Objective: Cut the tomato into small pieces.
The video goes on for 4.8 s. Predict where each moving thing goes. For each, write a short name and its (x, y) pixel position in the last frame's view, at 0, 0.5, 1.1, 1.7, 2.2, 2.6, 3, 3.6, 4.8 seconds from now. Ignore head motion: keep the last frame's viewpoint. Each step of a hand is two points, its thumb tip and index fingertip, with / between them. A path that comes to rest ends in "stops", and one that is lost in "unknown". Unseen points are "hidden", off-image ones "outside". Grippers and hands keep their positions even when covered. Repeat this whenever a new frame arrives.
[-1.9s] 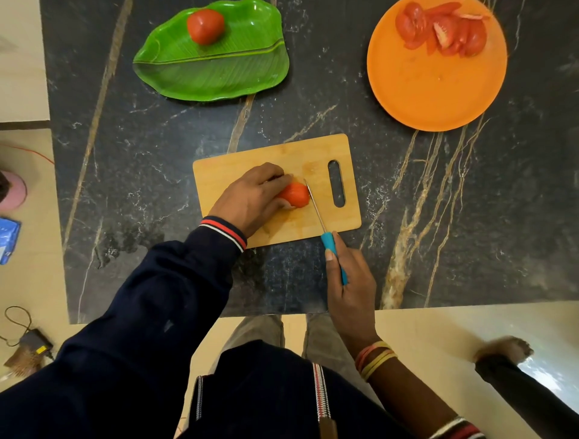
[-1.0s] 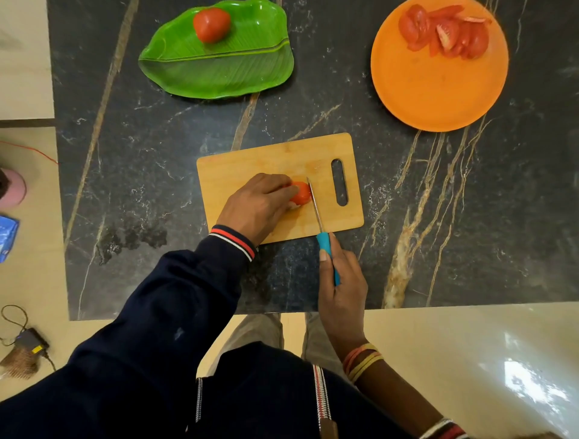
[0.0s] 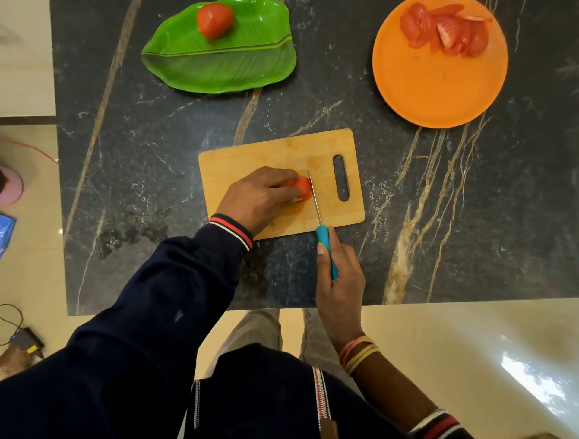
knife with blue handle: (321, 227) (319, 226) (315, 225) (312, 217) (313, 226) (320, 234) (316, 228) (306, 227) (310, 239)
left hand: (292, 195)/(297, 192) (293, 196)/(297, 191) (292, 191)/(294, 191) (292, 191)/(293, 192) (292, 194)/(293, 190) (291, 191)/(290, 176) (285, 194)/(288, 183) (283, 195)/(286, 191) (279, 194)/(284, 187)
right hand: (324, 247)/(330, 225) (322, 247)/(328, 225) (317, 246)/(324, 223) (314, 238)/(322, 216) (316, 247)/(323, 224) (324, 255)/(329, 233) (319, 250)/(325, 227) (310, 247)/(318, 223) (313, 260)/(320, 238)

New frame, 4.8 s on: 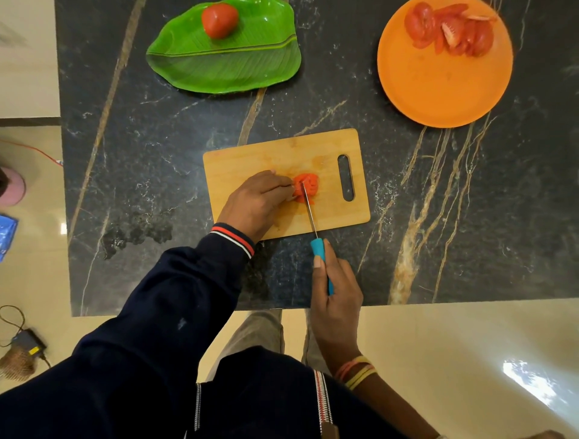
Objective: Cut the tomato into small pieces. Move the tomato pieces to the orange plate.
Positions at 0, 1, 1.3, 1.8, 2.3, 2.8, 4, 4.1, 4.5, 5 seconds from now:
knife with blue handle: (317, 240) (304, 225) (299, 212) (306, 238) (310, 250) (313, 252) (354, 176) (359, 165) (330, 127) (327, 134)
chopped tomato: (301, 187) (301, 187) (301, 187) (301, 187) (301, 187) (301, 187) (301, 187) (301, 187) (281, 183) (277, 178)
left hand: (285, 195)/(290, 188) (284, 190)/(289, 191) (282, 190)/(288, 191) (283, 190)/(287, 192) (284, 190)/(287, 192) (285, 192)/(287, 193) (267, 186)/(263, 182) (254, 197)/(246, 192) (347, 235)/(348, 239) (314, 221)/(300, 237)
right hand: (319, 261)/(326, 239) (306, 246)/(316, 222) (302, 232)/(311, 210) (308, 258)/(318, 238) (313, 271)/(320, 248) (317, 270)/(322, 248) (347, 196)/(353, 192) (351, 183)/(360, 179) (335, 149)/(339, 134) (334, 156)/(343, 158)

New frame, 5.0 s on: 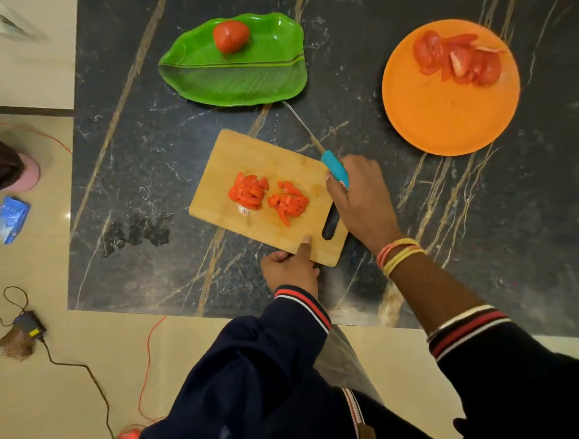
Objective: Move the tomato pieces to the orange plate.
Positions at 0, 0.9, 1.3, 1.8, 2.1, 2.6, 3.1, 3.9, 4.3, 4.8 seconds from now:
knife with blue handle: (326, 153) (406, 176) (430, 169) (433, 171) (444, 165) (458, 159) (476, 146) (465, 124) (491, 133) (454, 204)
wooden cutting board: (273, 197) (342, 139) (373, 161) (374, 163) (375, 166) (360, 175) (358, 172) (356, 174) (366, 165) (413, 157)
chopped tomato: (269, 196) (355, 114) (407, 133) (411, 136) (430, 131) (424, 133) (424, 127) (410, 131) (381, 150) (428, 147)
left hand: (307, 237)/(292, 251) (286, 158)/(285, 138) (320, 150)/(327, 130) (329, 146)/(338, 130) (333, 146)/(343, 128) (323, 152)/(333, 135) (318, 146)/(328, 132) (315, 147)/(328, 131) (326, 138)/(336, 124) (371, 134)/(380, 121)
right hand: (331, 175)/(339, 178) (401, 199)/(408, 183) (439, 183)/(439, 155) (443, 181)/(439, 158) (454, 176)/(451, 153) (465, 169)/(463, 150) (484, 157)/(484, 139) (475, 133)/(475, 115) (496, 146)/(500, 125) (467, 216)/(460, 188)

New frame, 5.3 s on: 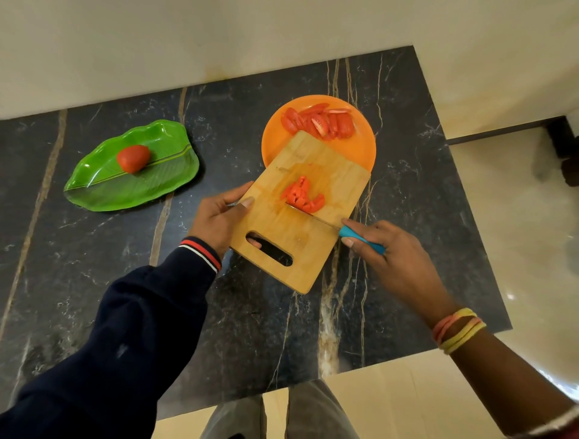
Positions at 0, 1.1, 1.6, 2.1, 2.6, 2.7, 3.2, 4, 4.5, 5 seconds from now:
knife with blue handle: (342, 231) (362, 191) (345, 200) (353, 192) (368, 193) (358, 198) (345, 196) (359, 194) (357, 190) (339, 181)
wooden cutting board: (299, 209) (289, 216) (299, 210) (294, 216) (286, 223) (286, 222) (288, 224) (275, 234) (207, 302) (204, 291)
chopped tomato: (301, 196) (313, 166) (324, 158) (324, 159) (333, 162) (333, 163) (333, 163) (333, 163) (313, 168) (305, 170)
left hand: (252, 203)/(260, 189) (239, 208)/(250, 193) (247, 201)/(257, 187) (241, 206)/(248, 189) (234, 209)/(243, 195) (233, 209)/(243, 195) (236, 210)/(246, 197) (222, 222)/(232, 204) (161, 267)/(173, 259) (169, 258)/(169, 251)
right hand: (351, 237)/(345, 216) (370, 198)/(364, 184) (351, 206)/(346, 191) (358, 195)/(358, 182) (373, 201)/(375, 188) (365, 205)/(365, 191) (353, 204)/(351, 189) (368, 204)/(368, 187) (368, 200)/(367, 186) (348, 192)/(346, 177)

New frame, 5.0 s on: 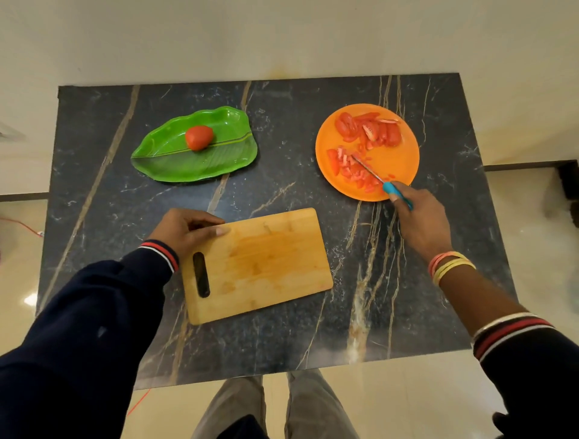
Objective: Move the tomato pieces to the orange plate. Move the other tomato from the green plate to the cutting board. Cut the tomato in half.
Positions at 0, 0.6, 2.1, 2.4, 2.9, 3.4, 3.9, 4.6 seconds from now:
knife with blue handle: (385, 184) (367, 181) (320, 203) (285, 230) (269, 274) (259, 284) (256, 286) (254, 288)
red tomato: (199, 138) (199, 138) (203, 135) (203, 151) (240, 261) stops
left hand: (226, 231)/(225, 225) (224, 230)/(223, 224) (211, 142)/(205, 115) (222, 158)/(204, 138) (257, 275)/(234, 242) (244, 275)/(232, 245) stops
right hand: (394, 194)/(391, 181) (377, 188)/(376, 176) (330, 216)/(327, 202) (296, 244)/(293, 229) (273, 292)/(276, 272) (264, 303)/(265, 282) (260, 307)/(266, 286) (256, 311)/(266, 285)

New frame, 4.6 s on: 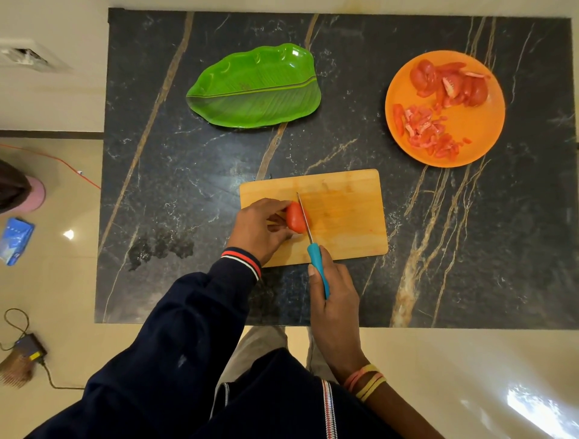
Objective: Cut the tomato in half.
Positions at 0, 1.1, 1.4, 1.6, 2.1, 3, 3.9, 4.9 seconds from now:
knife with blue handle: (313, 245) (309, 239) (312, 249) (306, 232) (307, 234) (307, 238) (311, 262) (311, 251)
right hand: (316, 268)/(323, 244) (311, 261)/(319, 239) (312, 272)/(320, 248) (308, 255)/(316, 234) (308, 256)/(317, 235) (310, 261)/(318, 238) (311, 285)/(320, 262) (311, 273)/(321, 249)

